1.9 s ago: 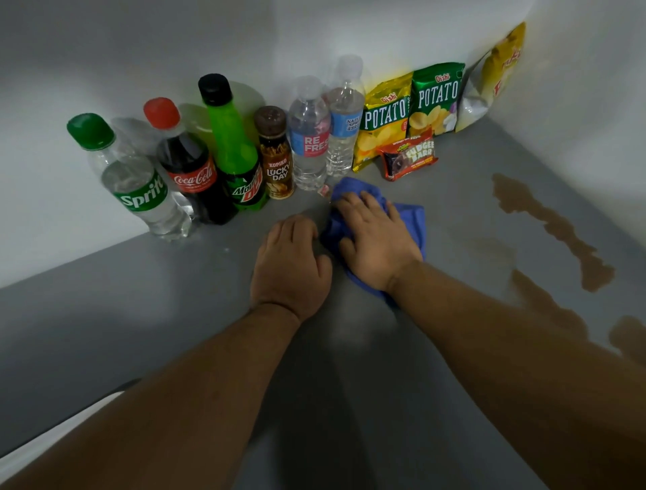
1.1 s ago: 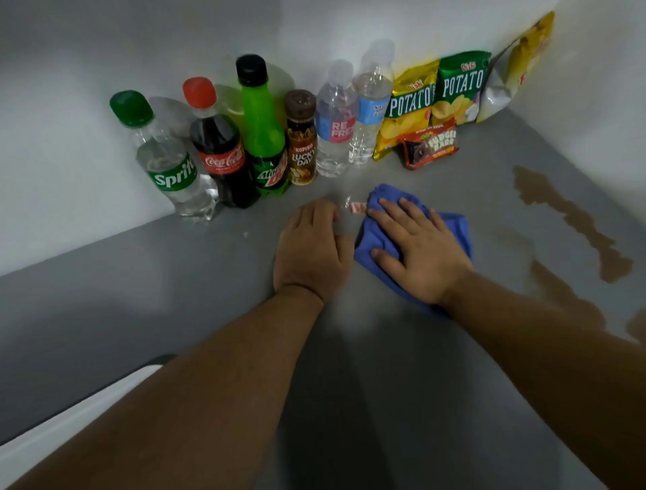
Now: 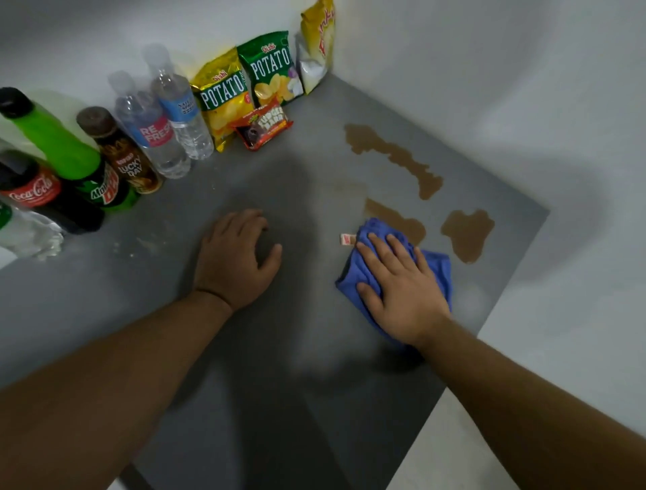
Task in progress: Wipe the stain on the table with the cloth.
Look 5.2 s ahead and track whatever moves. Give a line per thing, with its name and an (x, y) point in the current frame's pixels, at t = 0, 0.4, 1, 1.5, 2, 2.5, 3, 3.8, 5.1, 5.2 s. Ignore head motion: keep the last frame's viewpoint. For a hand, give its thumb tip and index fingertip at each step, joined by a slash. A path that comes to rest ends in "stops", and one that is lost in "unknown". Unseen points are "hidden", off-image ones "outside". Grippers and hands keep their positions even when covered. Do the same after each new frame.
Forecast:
blue cloth: (394, 277) (436, 302) (450, 273) (464, 274) (477, 268) (487, 261) (487, 254) (478, 221) (468, 220) (477, 207)
left hand: (275, 249)/(261, 233) (340, 248)/(329, 231) (346, 254)/(332, 233) stops
right hand: (363, 280)/(365, 242) (403, 312)/(399, 272) (417, 273)/(420, 236) (431, 271)/(433, 235) (449, 263)/(456, 231) (466, 263)/(472, 230) (461, 259)/(463, 224) (448, 216)/(454, 188) (433, 219)/(441, 189) (441, 204)/(451, 179)

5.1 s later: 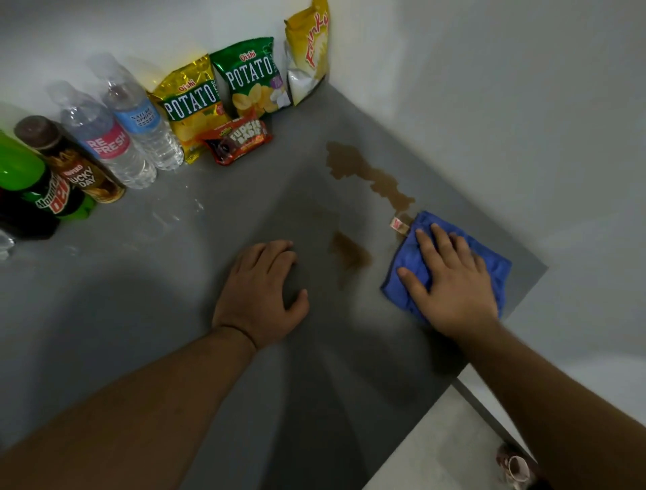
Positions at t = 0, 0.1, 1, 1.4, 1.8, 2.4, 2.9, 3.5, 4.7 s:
blue cloth: (446, 271) (460, 257) (422, 267) (391, 270) (400, 255) (372, 266) (357, 284) (364, 275) (335, 237)
left hand: (302, 291)/(290, 263) (302, 292)/(290, 262) (301, 293)/(290, 264) (299, 293)/(289, 263) (299, 294)/(289, 264) (288, 291)/(289, 266) (276, 279)/(284, 256) (273, 278)/(280, 254) (241, 230)/(242, 206)
right hand: (405, 265)/(424, 230) (418, 249)/(438, 218) (386, 267)/(390, 231) (351, 268)/(361, 229) (353, 248)/(374, 214) (335, 262)/(349, 225) (321, 283)/(326, 245) (321, 262)/(348, 228) (304, 232)/(310, 198)

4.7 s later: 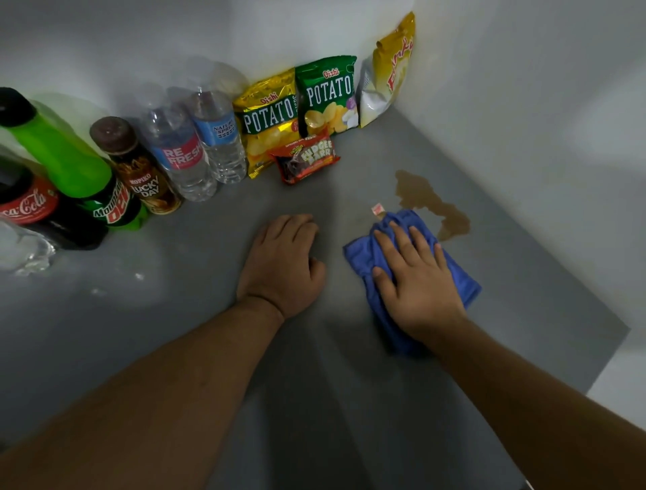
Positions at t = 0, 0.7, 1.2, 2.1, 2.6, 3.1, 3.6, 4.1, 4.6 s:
blue cloth: (410, 277) (391, 266) (397, 252) (411, 190) (426, 196) (445, 218) (457, 240) (476, 270) (486, 295)
left hand: (311, 261)/(309, 233) (312, 256)/(306, 228) (313, 255)/(306, 227) (313, 254)/(306, 228) (314, 252)/(306, 226) (316, 254)/(307, 224) (318, 256)/(307, 223) (328, 258)/(311, 224) (353, 271)/(330, 244)
right hand: (378, 268)/(381, 231) (356, 258)/(357, 224) (361, 244)/(365, 210) (388, 176)/(396, 155) (406, 181)/(420, 158) (424, 201)/(436, 175) (437, 221)/(445, 192) (453, 251)/(463, 220) (459, 280)/(465, 244)

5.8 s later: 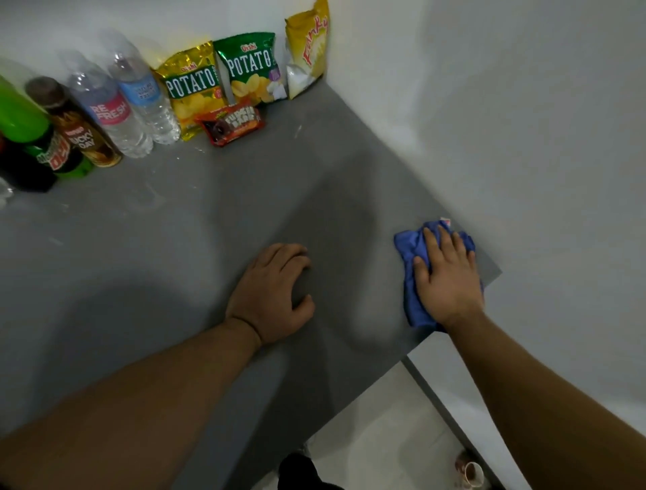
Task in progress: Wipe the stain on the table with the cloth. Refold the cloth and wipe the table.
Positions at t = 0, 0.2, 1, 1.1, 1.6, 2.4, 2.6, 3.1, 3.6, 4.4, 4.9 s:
blue cloth: (437, 274) (412, 294) (180, 462) (151, 486) outside (126, 454) (83, 435) (14, 422) (153, 439) (158, 434) (90, 427)
left hand: (306, 300)/(303, 270) (291, 300)/(289, 274) outside/(2, 483) outside outside (48, 438)/(28, 436) (27, 430)/(25, 418) outside outside (91, 448)/(88, 408) outside
right hand: (419, 257)/(430, 231) (389, 274)/(401, 245) (132, 454)/(154, 389) (99, 483)/(124, 411) outside/(92, 431) (186, 356)/(170, 353) (135, 405)/(102, 348) (93, 389)/(55, 335) (228, 452)/(203, 437) (200, 451)/(168, 429) (84, 475)/(62, 408)

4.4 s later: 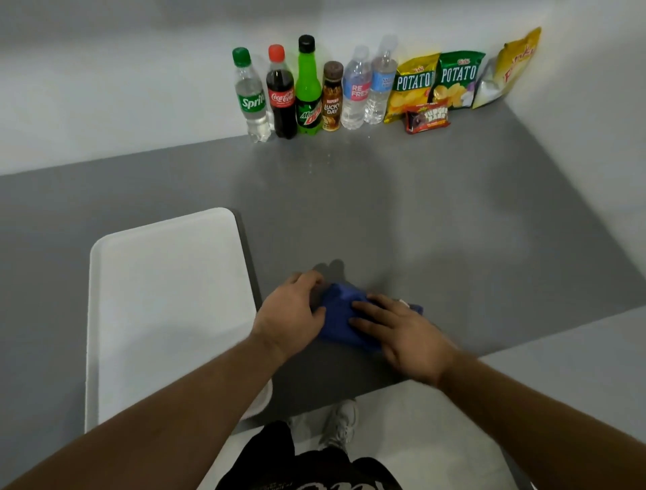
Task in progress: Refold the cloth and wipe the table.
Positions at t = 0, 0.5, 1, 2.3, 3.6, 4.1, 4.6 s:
blue cloth: (358, 315) (313, 296) (270, 201) (397, 166) (479, 146) (519, 166) (516, 210)
left hand: (323, 305)/(322, 281) (246, 248)/(246, 232) (231, 210)/(234, 193) (306, 196)/(310, 179) (394, 191)/(396, 175) (400, 195)/(397, 179) (421, 218)/(410, 202)
right hand: (380, 340)/(356, 319) (308, 324)/(295, 279) (257, 211)/(259, 186) (391, 159)/(393, 139) (475, 137)/(478, 121) (510, 158)/(519, 143) (510, 206)/(514, 183)

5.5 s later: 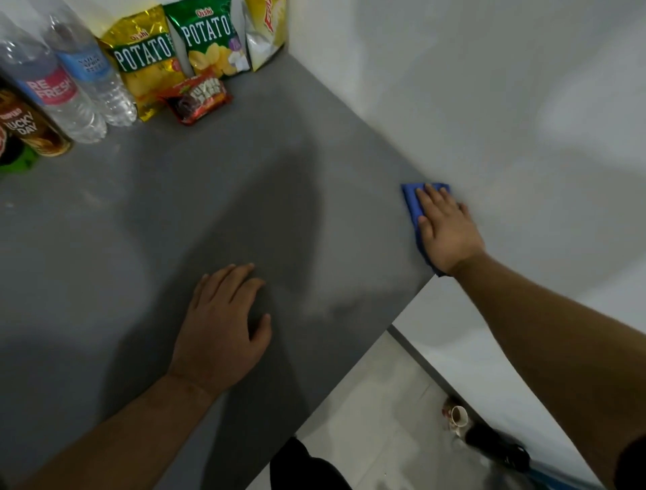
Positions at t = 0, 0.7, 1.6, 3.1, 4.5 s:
blue cloth: (428, 220) (307, 331) (257, 284) outside outside
left hand: (263, 319)/(256, 290) (180, 408)/(180, 367) outside/(21, 455) outside outside
right hand: (422, 216)/(422, 192) (291, 338)/(297, 293) (241, 288)/(248, 251) outside outside

